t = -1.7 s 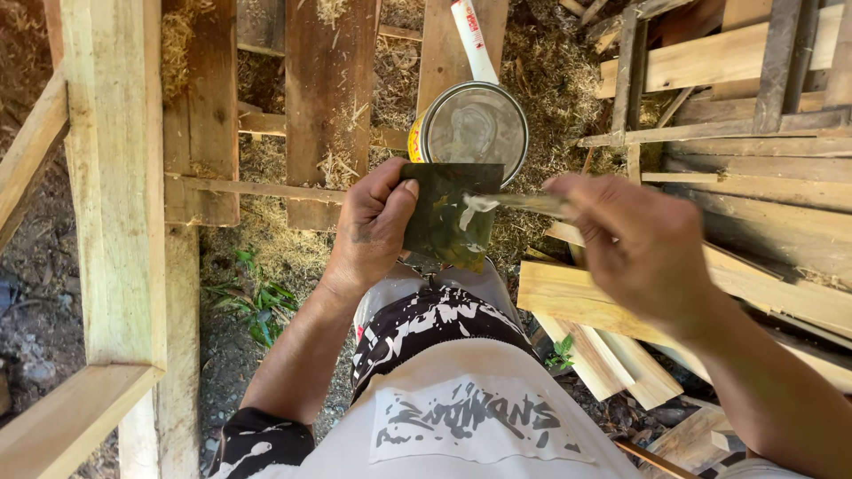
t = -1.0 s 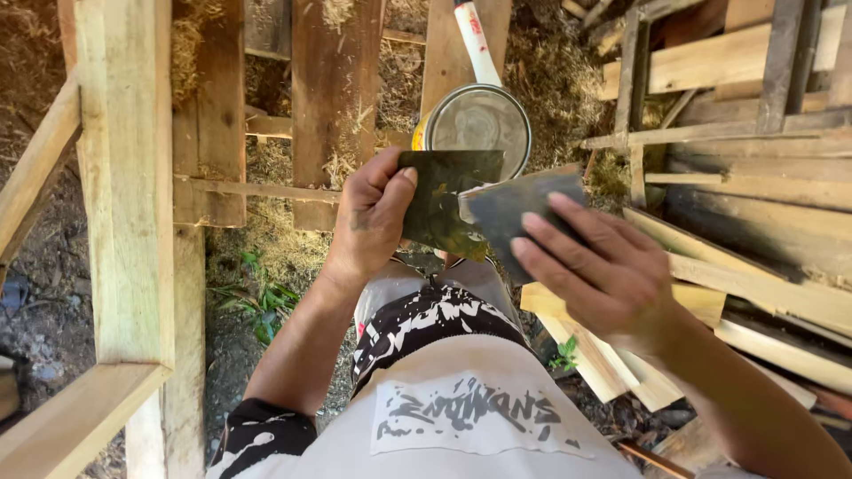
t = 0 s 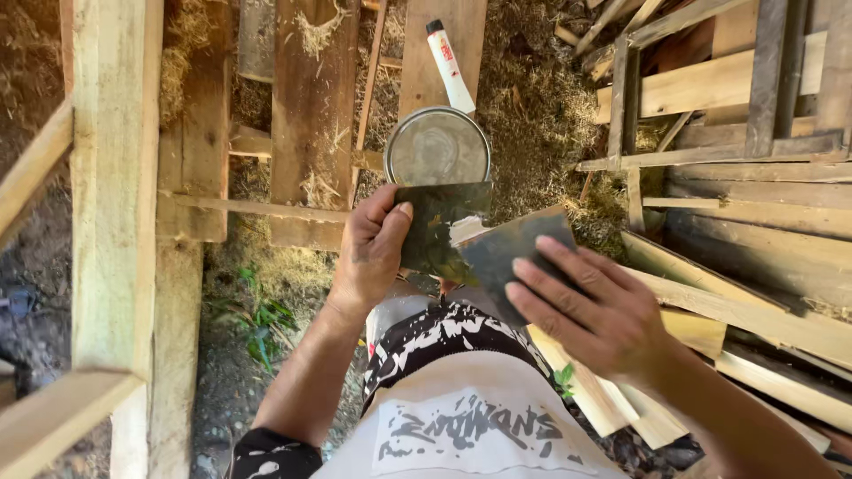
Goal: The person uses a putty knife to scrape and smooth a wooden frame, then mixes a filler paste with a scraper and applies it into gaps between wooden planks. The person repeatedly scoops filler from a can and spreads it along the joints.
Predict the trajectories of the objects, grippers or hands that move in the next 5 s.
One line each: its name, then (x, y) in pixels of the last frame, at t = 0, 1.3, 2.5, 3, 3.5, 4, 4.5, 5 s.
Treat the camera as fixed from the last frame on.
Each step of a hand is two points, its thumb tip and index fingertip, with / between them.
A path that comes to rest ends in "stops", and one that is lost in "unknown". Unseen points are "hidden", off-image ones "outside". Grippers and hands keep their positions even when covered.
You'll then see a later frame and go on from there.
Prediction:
dark metal scraper plate with filler dab: (439, 226) (467, 244) (440, 214) (420, 191) (409, 179) (406, 173) (412, 198) (361, 310)
blue-grey metal putty scraper: (520, 261) (558, 224) (508, 249) (502, 229) (480, 216) (477, 208) (491, 229) (423, 330)
left hand: (407, 199)/(421, 207) (432, 216)/(441, 225) (409, 195)/(428, 189) (391, 177)/(410, 175) (380, 163)/(400, 160) (375, 157)/(395, 153) (376, 185)/(397, 181) (326, 316)/(339, 302)
right hand: (524, 297)/(507, 281) (585, 222)/(574, 194) (525, 304)/(498, 282) (508, 288)/(484, 265) (494, 267)/(468, 245) (483, 260)/(465, 235) (525, 270)/(487, 254) (456, 349)/(426, 353)

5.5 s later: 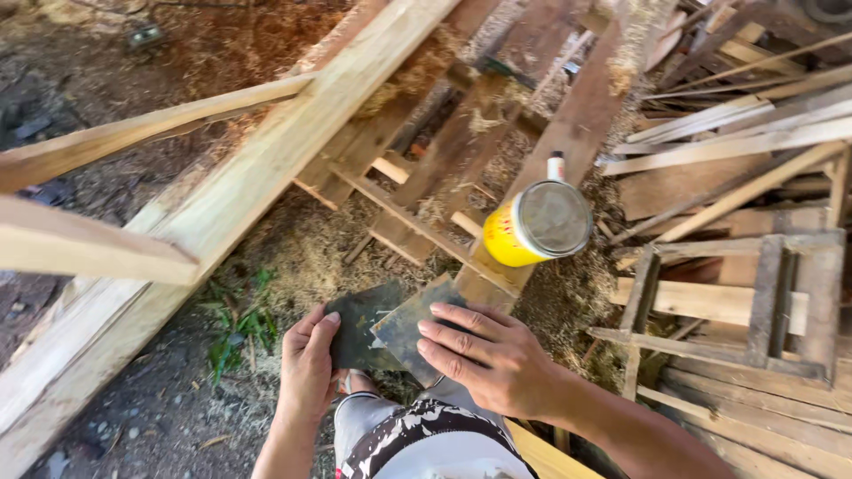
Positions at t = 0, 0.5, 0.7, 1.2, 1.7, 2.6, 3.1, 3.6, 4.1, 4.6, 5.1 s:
dark metal scraper plate with filler dab: (362, 326) (277, 385) (280, 374) (320, 271) (384, 216) (389, 59) (393, 47) stops
blue-grey metal putty scraper: (423, 327) (319, 383) (316, 370) (354, 274) (453, 161) (457, 6) (339, 13) (354, 40) (347, 23) (352, 42) (349, 29)
left hand: (334, 315)/(347, 312) (244, 356)/(263, 363) (247, 354)/(261, 368) (292, 255)/(308, 265) (357, 197)/(368, 205) (377, 62)/(382, 64) (384, 55)/(385, 57) stops
right hand: (450, 356)/(426, 344) (352, 379)/(334, 359) (351, 372)/(334, 352) (387, 276)/(371, 264) (471, 149)/(460, 144) (459, 4)/(451, 8) outside/(341, 10) (366, 27)/(359, 36) (359, 9)/(349, 19) (365, 30)/(355, 39) (357, 20)/(350, 28)

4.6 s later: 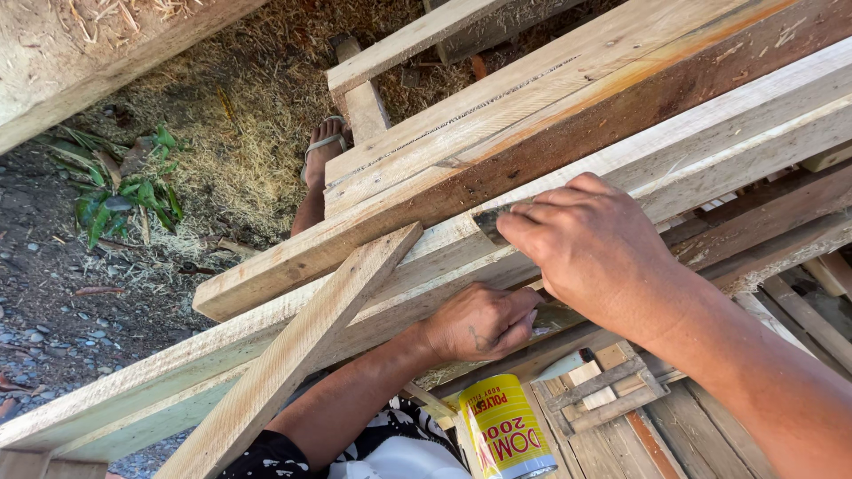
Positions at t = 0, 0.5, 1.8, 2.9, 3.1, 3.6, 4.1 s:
dark metal scraper plate with filler dab: (552, 318) (558, 314) (469, 242) (515, 327) (525, 332) (457, 304) (439, 314)
blue-grey metal putty scraper: (501, 221) (515, 210) hidden (577, 367) (599, 388) (634, 343) (607, 317)
left hand: (527, 324)/(525, 313) (528, 321)/(527, 312) (419, 257)/(417, 251) (468, 333)/(482, 308) (479, 334)/(495, 314) (414, 313)/(426, 304) (404, 310)/(416, 309)
right hand: (539, 236)/(510, 227) (547, 215)/(519, 215) unknown

